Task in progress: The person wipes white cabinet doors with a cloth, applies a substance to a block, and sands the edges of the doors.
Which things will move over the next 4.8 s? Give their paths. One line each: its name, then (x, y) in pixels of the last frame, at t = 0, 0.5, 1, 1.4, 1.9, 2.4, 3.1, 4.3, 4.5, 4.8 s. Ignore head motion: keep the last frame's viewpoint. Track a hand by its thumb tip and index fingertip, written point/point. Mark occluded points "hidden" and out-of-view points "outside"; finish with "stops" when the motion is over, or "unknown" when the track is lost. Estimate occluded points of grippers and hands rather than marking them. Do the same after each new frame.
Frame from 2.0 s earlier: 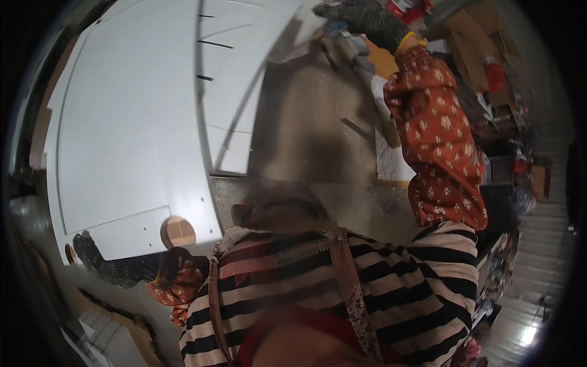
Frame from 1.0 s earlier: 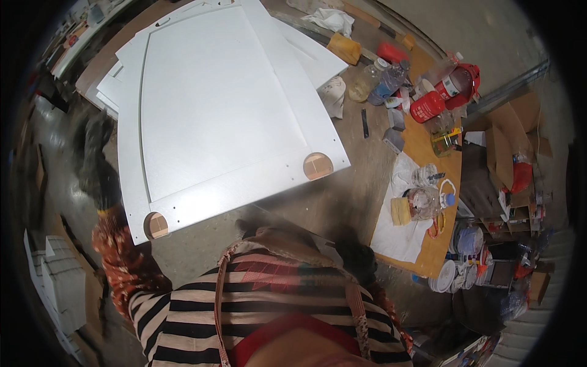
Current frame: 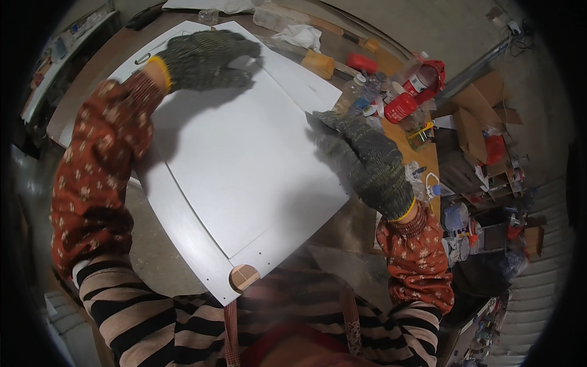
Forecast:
white cabinet door with round hinge holes: (240, 151) (249, 164) (249, 163) (245, 162) (241, 158) (239, 160) (239, 164) (235, 160) stops
small gray sandpaper piece: (314, 121) (302, 108) (305, 109) (300, 109) (288, 92) (303, 110) (278, 87) (296, 98) (297, 107) (293, 104)
left hand: (244, 78)/(255, 49) (268, 75)/(284, 58) (271, 78)/(281, 56) (269, 76)/(283, 62) (262, 72)/(284, 59) (264, 77)/(278, 58) stops
right hand: (329, 148)/(327, 122) (320, 132)/(317, 121) (322, 129)/(320, 125) (316, 127)/(312, 124) (309, 117)/(302, 105) (323, 132)/(320, 113) (297, 114)/(294, 103) (310, 118)/(297, 102) (309, 131)/(306, 118) (302, 129)/(303, 112)

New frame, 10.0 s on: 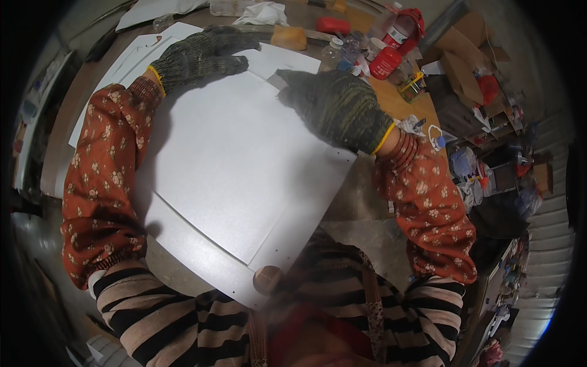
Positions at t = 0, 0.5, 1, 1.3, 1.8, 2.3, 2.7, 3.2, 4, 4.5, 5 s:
white cabinet door with round hinge holes: (233, 156) (236, 156) (237, 155) (240, 155) (238, 154) (239, 155) (240, 156) (246, 153) (244, 150) (240, 154) (245, 150)
small gray sandpaper piece: (277, 82) (276, 81) (279, 84) (277, 82) (284, 85) (274, 90) (279, 91) (281, 92) (261, 76) (268, 89) (284, 89)
right hand: (294, 104)/(291, 93) (296, 106)/(282, 92) (294, 110)/(289, 96) (299, 110)/(296, 92) (300, 111)/(294, 94) (297, 114)/(287, 98) (309, 108)/(301, 88) (307, 106)/(305, 98) (288, 88)/(295, 81) (297, 108)/(282, 92) (308, 98)/(306, 90)

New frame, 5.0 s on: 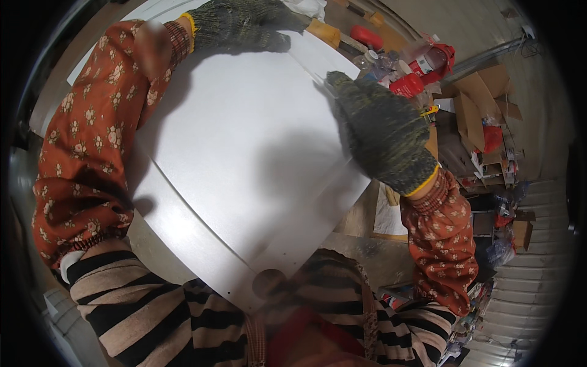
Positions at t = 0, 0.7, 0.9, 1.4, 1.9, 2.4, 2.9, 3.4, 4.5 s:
white cabinet door with round hinge holes: (256, 138) (248, 127) (248, 126) (222, 111) (241, 109) (253, 103) (312, 94) (341, 90) (307, 97)
small gray sandpaper piece: (322, 87) (332, 58) (363, 92) (356, 34) (342, 29) (326, 24) (307, 19) (299, 39) (273, 38)
left hand: (288, 46)/(303, 21) (238, 49)/(259, 19) (156, 103)/(169, 71) (186, 183)/(164, 143) (180, 52)/(195, 22) (199, 25)/(205, 4) (230, 70)/(240, 42) outside outside
right hand: (345, 104)/(344, 95) (344, 87)/(344, 70) (365, 122)/(371, 104) (364, 58)/(364, 47) (350, 65)/(343, 42) (352, 45)/(345, 31) (317, 52)/(314, 36) (314, 61)/(307, 46) (287, 65)/(293, 50)

